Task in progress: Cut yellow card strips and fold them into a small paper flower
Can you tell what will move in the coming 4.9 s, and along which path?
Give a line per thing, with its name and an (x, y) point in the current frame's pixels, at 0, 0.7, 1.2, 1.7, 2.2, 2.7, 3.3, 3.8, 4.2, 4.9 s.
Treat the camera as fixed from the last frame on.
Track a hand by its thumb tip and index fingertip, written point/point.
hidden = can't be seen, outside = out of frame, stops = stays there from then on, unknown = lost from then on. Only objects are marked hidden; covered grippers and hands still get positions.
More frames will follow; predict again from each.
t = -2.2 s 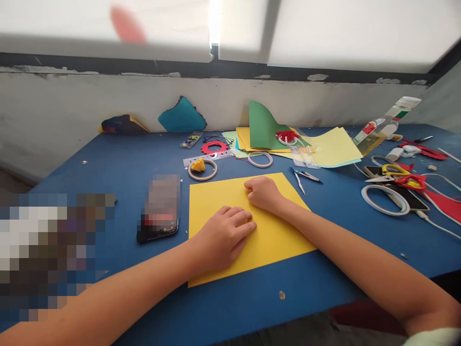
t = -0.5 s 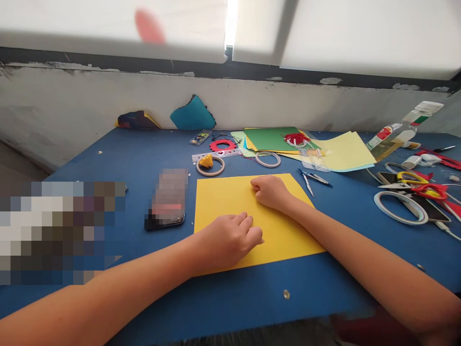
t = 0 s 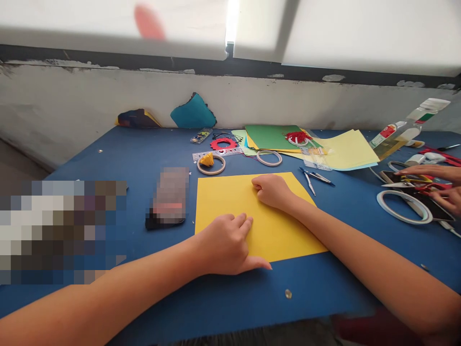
left hand: (271, 269)/(244, 240) (247, 239)/(242, 241) (247, 245)/(244, 245) (250, 229)/(233, 247) (264, 253)/(230, 254) (253, 232)/(236, 245) (239, 229)/(232, 247) (236, 234)/(227, 250) stops
right hand: (263, 190)/(262, 194) (264, 192)/(264, 192) (265, 195)/(266, 195) (266, 199)/(269, 193) stops

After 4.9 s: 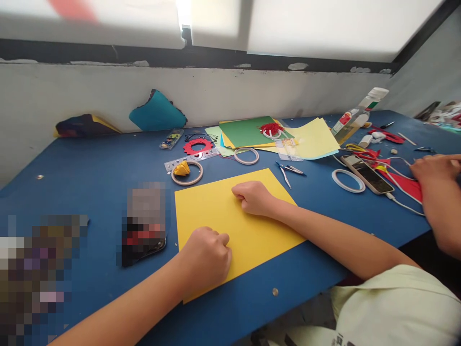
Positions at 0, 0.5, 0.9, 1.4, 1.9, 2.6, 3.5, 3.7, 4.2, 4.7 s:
clear plastic ruler: (192, 160) (192, 160) (192, 160) (192, 160) (193, 162) (213, 196) (217, 218) (219, 221) (226, 225) (229, 244)
left hand: (223, 245)/(214, 266) (223, 246)/(214, 267) (224, 241)/(216, 258) (229, 236)/(226, 227) unknown

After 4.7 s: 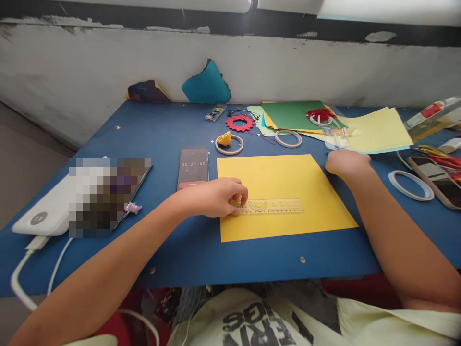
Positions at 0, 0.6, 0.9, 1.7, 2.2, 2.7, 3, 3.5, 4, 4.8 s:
clear plastic ruler: (267, 206) (258, 224) (267, 228) (271, 232) (273, 236) (268, 235) stops
blue and silver drawing compass: (334, 152) (306, 127) (299, 143) (290, 155) (283, 175) (277, 171) (277, 170) (277, 171) stops
left hand: (241, 211)/(242, 209) (257, 218)/(283, 222) (280, 233)/(266, 207) (289, 266)/(272, 231) (287, 264)/(278, 235) (274, 257)/(259, 227) (272, 257)/(256, 228) stops
right hand: (320, 157)/(327, 154) (307, 131)/(304, 139) (291, 137)/(295, 151) (273, 158)/(286, 162) (263, 174)/(281, 185) (259, 174)/(272, 181) (260, 173)/(273, 180) (260, 173)/(272, 180) stops

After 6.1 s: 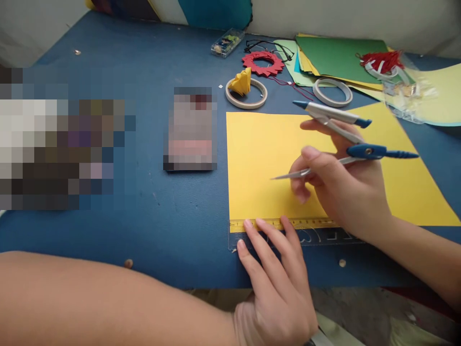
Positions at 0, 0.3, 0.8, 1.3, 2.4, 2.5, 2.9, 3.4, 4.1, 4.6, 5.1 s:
clear plastic ruler: (303, 233) (300, 233) (300, 233) (299, 234) (276, 234) (276, 234) (276, 234) (301, 232) (288, 236) (274, 232) (242, 307)
blue and silver drawing compass: (346, 143) (331, 174) (328, 189) (325, 193) (319, 198) (319, 199) (318, 201) (332, 161) (340, 145) (344, 139) (342, 137)
left hand: (282, 249)/(284, 221) (271, 245)/(284, 225) (270, 250)/(286, 227) (280, 260)/(283, 226) (276, 252)/(275, 233) (275, 252)/(273, 233) (286, 265)/(278, 236) (272, 252)/(282, 228) (302, 291)/(255, 241) (269, 276)/(247, 229) (237, 255)/(256, 233)
right hand: (300, 153)/(304, 143) (289, 185)/(289, 204) (287, 202)/(293, 224) (286, 201)/(291, 225) (278, 208)/(285, 228) (278, 208)/(287, 227) (277, 209)/(283, 228) (290, 179)/(298, 197) (304, 162)/(306, 176) (309, 153)/(310, 168) (307, 153)/(307, 168)

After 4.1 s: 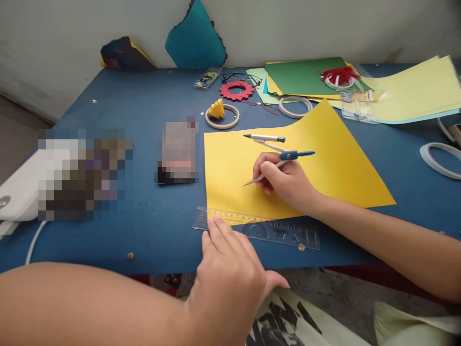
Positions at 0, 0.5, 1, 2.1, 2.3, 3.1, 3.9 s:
clear plastic ruler: (258, 230) (239, 225) (214, 285) (225, 254) (224, 251) stops
left hand: (272, 275)/(228, 234) (232, 257)/(219, 224) (212, 246)/(226, 228) (228, 259)/(229, 214) (228, 261)/(227, 209) (228, 263)/(227, 212) (229, 265)/(228, 210)

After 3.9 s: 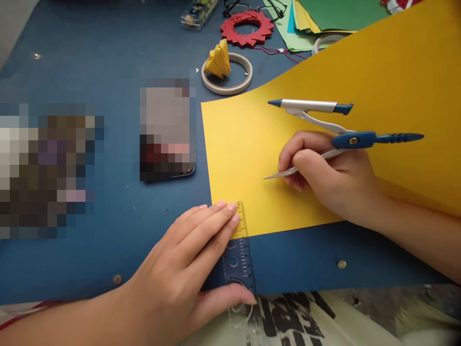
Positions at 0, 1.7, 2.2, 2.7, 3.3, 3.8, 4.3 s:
clear plastic ruler: (240, 275) (239, 276) (239, 276) (239, 275) (239, 275) (235, 279) (242, 315)
blue and silver drawing compass: (332, 136) hidden (298, 182) (299, 180) (294, 191) (336, 130) (368, 85)
left hand: (244, 287)/(241, 220) (246, 283)/(238, 224) (247, 286)/(239, 221) (245, 285)/(240, 220) (245, 284)/(240, 221) (237, 276)/(235, 221) (240, 267)/(243, 218)

